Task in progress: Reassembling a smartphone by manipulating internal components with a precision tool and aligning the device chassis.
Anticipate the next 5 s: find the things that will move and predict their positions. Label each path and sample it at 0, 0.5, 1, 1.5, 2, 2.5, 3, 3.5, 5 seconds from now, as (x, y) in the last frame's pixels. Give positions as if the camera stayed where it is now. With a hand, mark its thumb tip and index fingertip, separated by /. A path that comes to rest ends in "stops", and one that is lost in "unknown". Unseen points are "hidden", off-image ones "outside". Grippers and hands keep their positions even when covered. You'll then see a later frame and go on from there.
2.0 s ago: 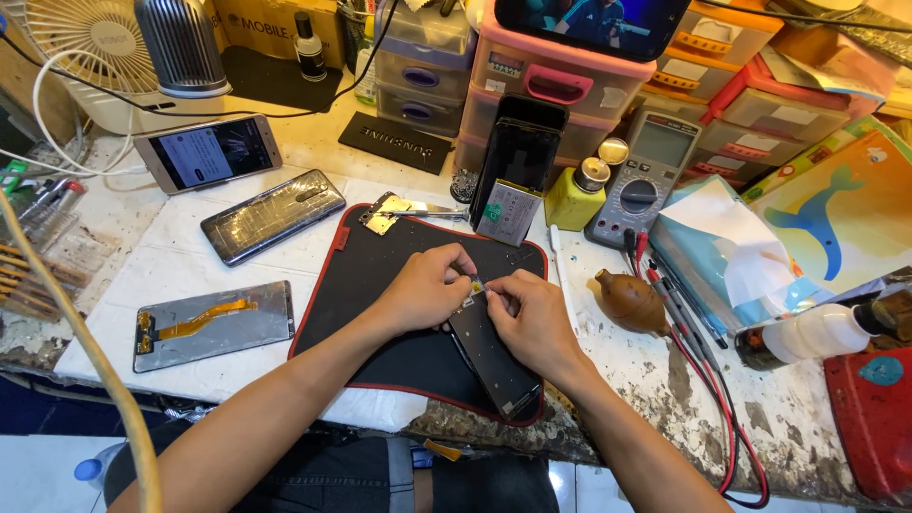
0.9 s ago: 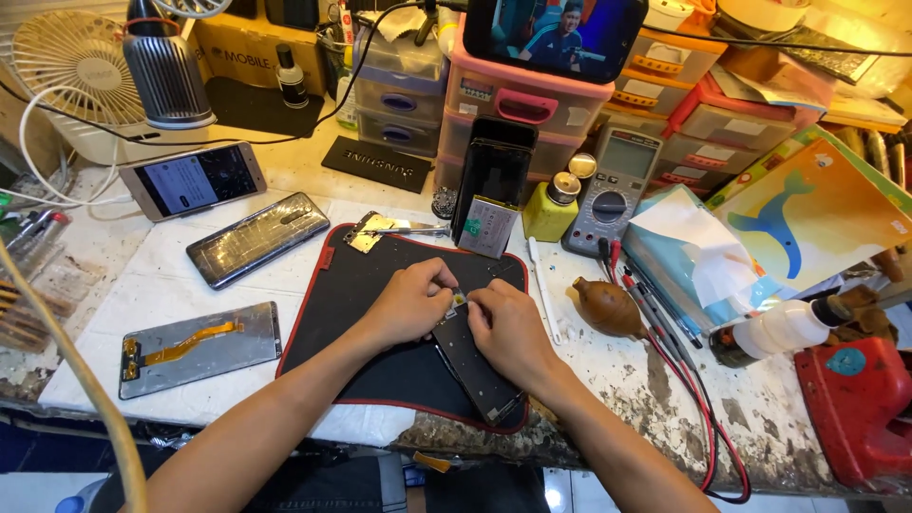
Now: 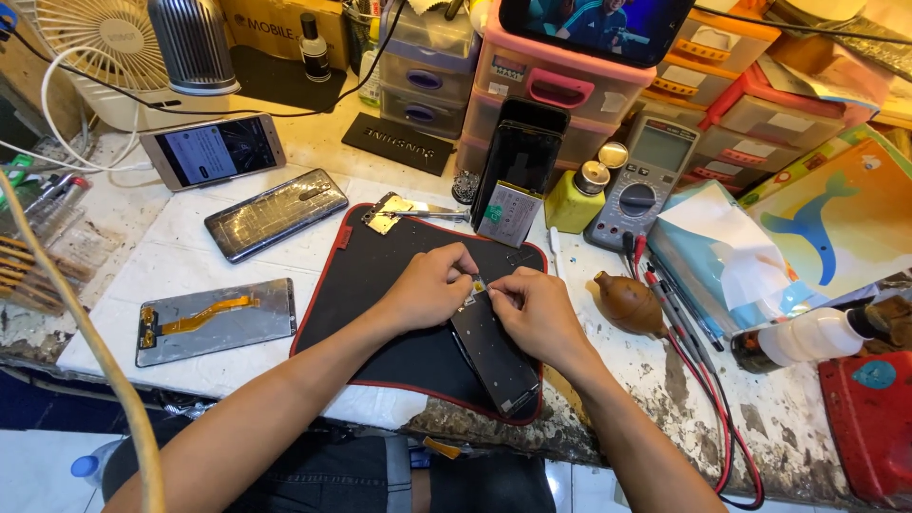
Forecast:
right hand: (496, 292)/(484, 292) (493, 289)/(484, 289) (503, 292)/(492, 285) (495, 293)/(485, 284) (497, 295)/(484, 291) (494, 293)/(483, 287) (491, 288)/(481, 284) (494, 291)/(483, 286) (503, 314)/(490, 305)

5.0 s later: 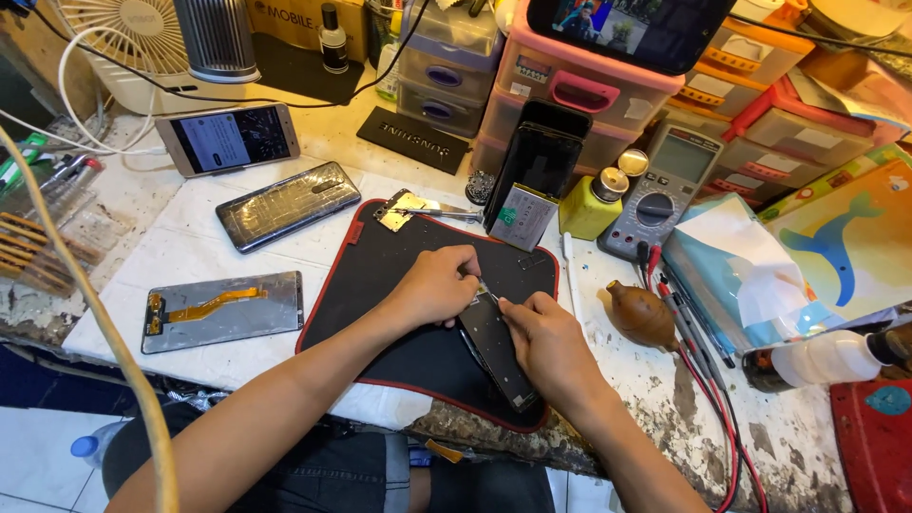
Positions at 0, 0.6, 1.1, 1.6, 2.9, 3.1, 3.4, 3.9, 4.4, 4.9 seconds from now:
thin metal tweezers: (494, 298) (490, 294) (490, 294) (489, 292) (489, 290) (488, 290) (486, 289) (497, 284) (508, 280) (520, 275)
right hand: (512, 318)/(499, 308) (510, 321)/(498, 306) (509, 319)/(495, 305) (507, 315)/(494, 302) (501, 309)/(495, 304) (499, 305)/(492, 301) (499, 303)/(490, 297) (495, 301)/(489, 296) (499, 300)/(488, 293) (526, 289)/(519, 266)

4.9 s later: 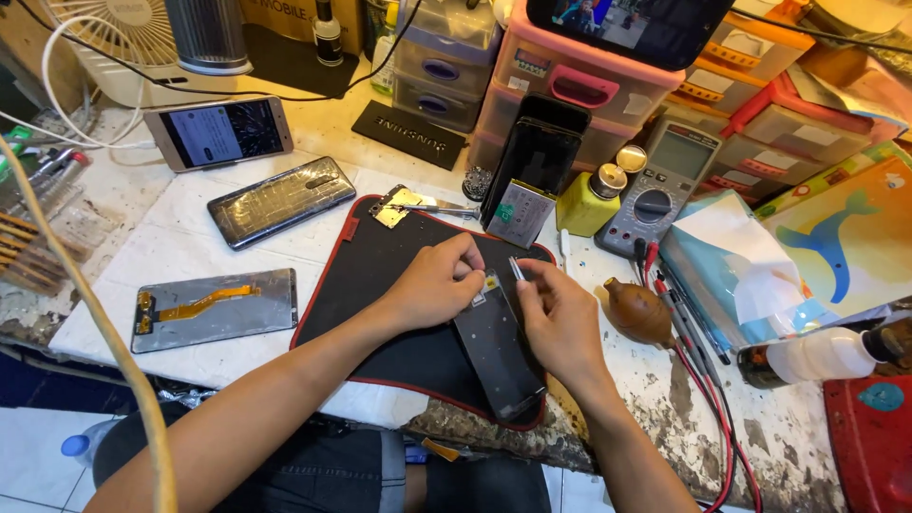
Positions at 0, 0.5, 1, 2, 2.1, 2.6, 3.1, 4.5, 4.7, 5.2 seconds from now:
black smartphone display assembly with yellow sticker: (499, 346) (486, 339) (496, 346) (492, 339) (494, 334) (500, 337) (485, 327) stops
thin metal tweezers: (517, 272) (520, 271) (526, 270) (536, 262) (544, 266) (497, 302) (470, 239) (472, 285) stops
left hand: (476, 274)/(480, 274) (482, 264)/(492, 261) (483, 263)/(494, 257) (474, 259)/(481, 253) (471, 259)/(477, 252) (478, 251)/(479, 253) (470, 247)/(468, 249) (464, 295)/(453, 304) (463, 297)/(457, 304) (462, 288)/(452, 300)
right hand: (524, 286)/(517, 263) (518, 289)/(513, 272) (523, 284)/(520, 270) (534, 276)/(527, 265) (543, 269)/(531, 268) (521, 275)/(514, 282) (467, 342)/(512, 275) (464, 361)/(491, 297) stops

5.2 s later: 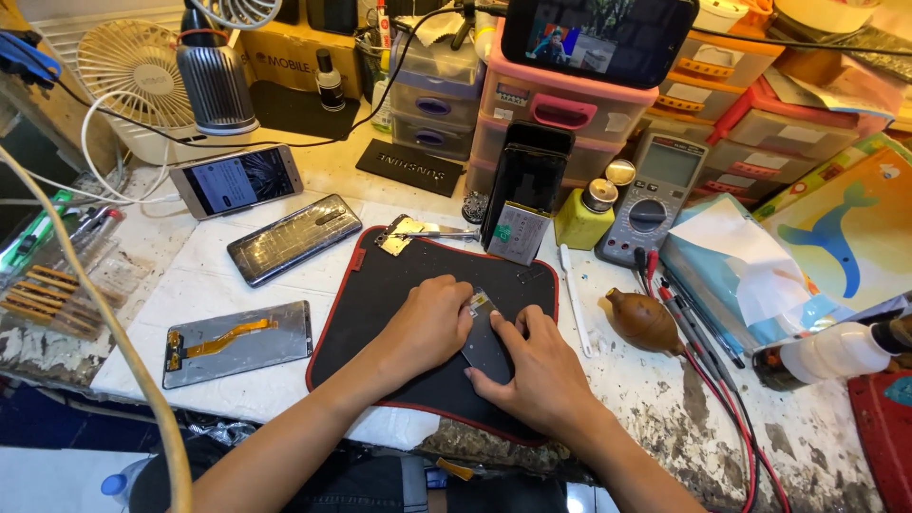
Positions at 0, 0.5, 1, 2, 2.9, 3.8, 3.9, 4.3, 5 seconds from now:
left hand: (465, 307)/(456, 319) (466, 311)/(458, 320) (480, 322)/(478, 316) (481, 322)/(478, 317) (472, 313)/(472, 310) (484, 318)/(482, 324) (478, 316)/(475, 319) (476, 314)/(476, 316) (487, 324)/(485, 331)
right hand: (472, 375)/(494, 313) (470, 376)/(493, 314) (471, 367)/(492, 315) (475, 367)/(495, 326) (476, 365)/(495, 320) (475, 367)/(498, 320) (475, 365)/(500, 318) (476, 369)/(501, 318) (474, 369)/(502, 336)

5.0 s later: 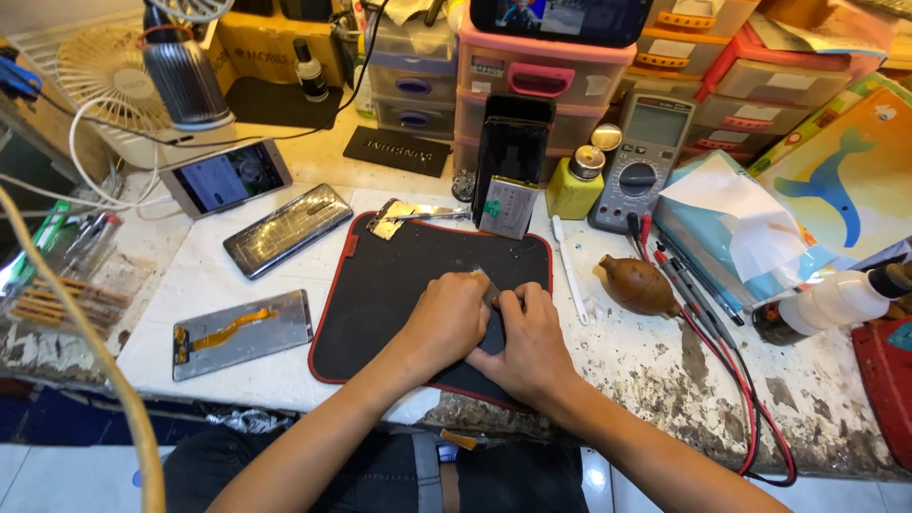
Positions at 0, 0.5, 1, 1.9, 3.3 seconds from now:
black smartphone display assembly with yellow sticker: (492, 333) (485, 355) (490, 330) stops
left hand: (478, 299)/(477, 306) (493, 299)/(493, 294) (252, 145)/(231, 151) (260, 158)/(239, 147) (150, 143)/(157, 157)
right hand: (470, 345)/(495, 310) (472, 317)/(468, 278) (489, 281)/(483, 271) (495, 286)/(491, 283) (496, 283)/(492, 280)

